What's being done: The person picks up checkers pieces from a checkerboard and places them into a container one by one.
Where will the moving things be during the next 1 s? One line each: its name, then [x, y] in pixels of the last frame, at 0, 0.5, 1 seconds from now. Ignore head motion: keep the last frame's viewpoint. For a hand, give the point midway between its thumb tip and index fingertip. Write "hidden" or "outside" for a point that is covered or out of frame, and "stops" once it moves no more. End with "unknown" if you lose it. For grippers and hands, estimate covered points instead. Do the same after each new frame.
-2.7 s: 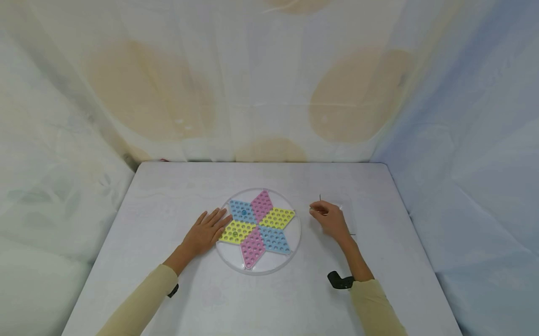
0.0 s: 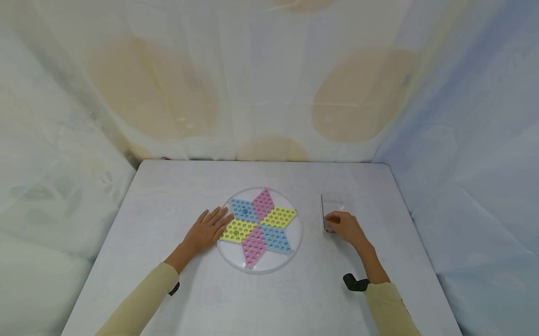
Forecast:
right hand: [330, 222] [330, 213] [315, 209]

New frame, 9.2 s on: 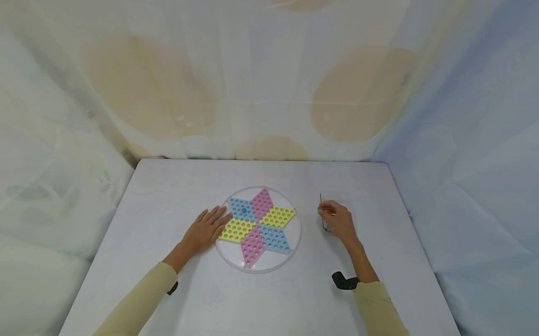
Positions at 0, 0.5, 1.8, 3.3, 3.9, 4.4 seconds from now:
yellow glass marble: [319, 207] [327, 210] [325, 218] hidden hidden hidden
right hand: [323, 208] [332, 211] [329, 219] [328, 212] [314, 210] [297, 209]

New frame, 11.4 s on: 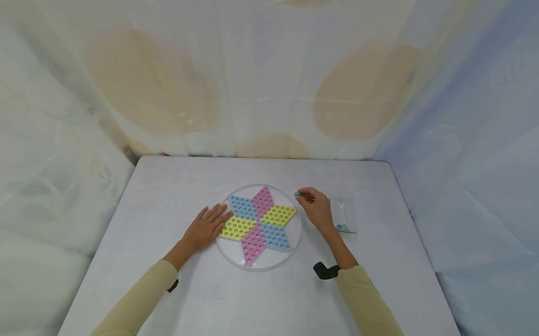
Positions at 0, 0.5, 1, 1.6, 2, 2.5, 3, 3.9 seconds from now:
blue glass marble: [297, 195] [315, 198] [328, 205] [332, 214] [332, 217] [332, 220] [332, 221] hidden
right hand: [301, 195] [319, 198] [332, 206] [336, 215] [336, 218] [335, 220] [335, 222] [336, 217]

